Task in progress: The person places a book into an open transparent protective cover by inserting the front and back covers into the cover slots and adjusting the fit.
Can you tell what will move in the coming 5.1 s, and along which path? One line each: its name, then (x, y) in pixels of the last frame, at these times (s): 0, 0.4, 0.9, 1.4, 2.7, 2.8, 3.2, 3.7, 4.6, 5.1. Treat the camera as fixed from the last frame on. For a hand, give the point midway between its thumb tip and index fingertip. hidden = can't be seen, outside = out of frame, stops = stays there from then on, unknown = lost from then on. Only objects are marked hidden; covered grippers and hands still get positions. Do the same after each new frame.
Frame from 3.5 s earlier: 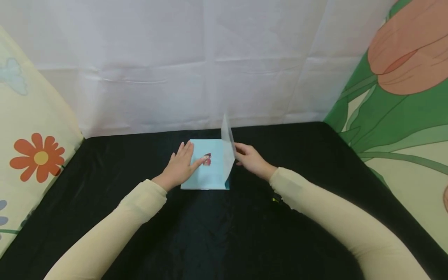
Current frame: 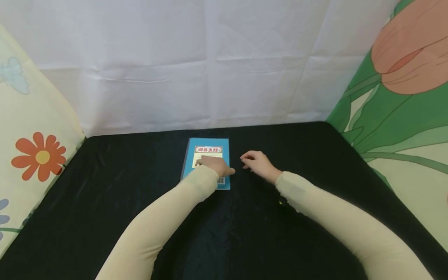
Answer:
blue picture book: (207, 163) (206, 162) (204, 161) (207, 153) (215, 150) (217, 150) (222, 148) (223, 144) stops
transparent book cover: (206, 163) (205, 162) (204, 161) (207, 153) (215, 150) (217, 150) (222, 148) (223, 144) stops
left hand: (236, 168) (238, 168) (234, 171) (229, 159) (223, 145) (224, 143) (227, 139) (228, 137) (222, 141) (218, 143)
right hand: (251, 159) (252, 159) (252, 159) (250, 159) (243, 157) (243, 156) (244, 154) (246, 151) (251, 146) (254, 143)

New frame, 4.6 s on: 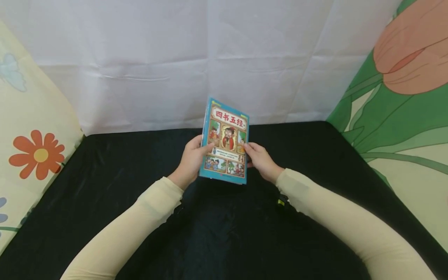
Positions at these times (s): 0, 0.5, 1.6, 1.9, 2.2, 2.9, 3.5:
blue picture book: (225, 142) (224, 143) (225, 155) (225, 158) (226, 161) (226, 163) (226, 164)
transparent book cover: (225, 142) (224, 143) (225, 155) (225, 158) (226, 161) (226, 163) (226, 164)
left hand: (223, 140) (219, 142) (218, 161) (219, 165) (220, 168) (218, 170) (217, 170)
right hand: (252, 146) (255, 142) (255, 150) (254, 152) (254, 155) (252, 158) (253, 160)

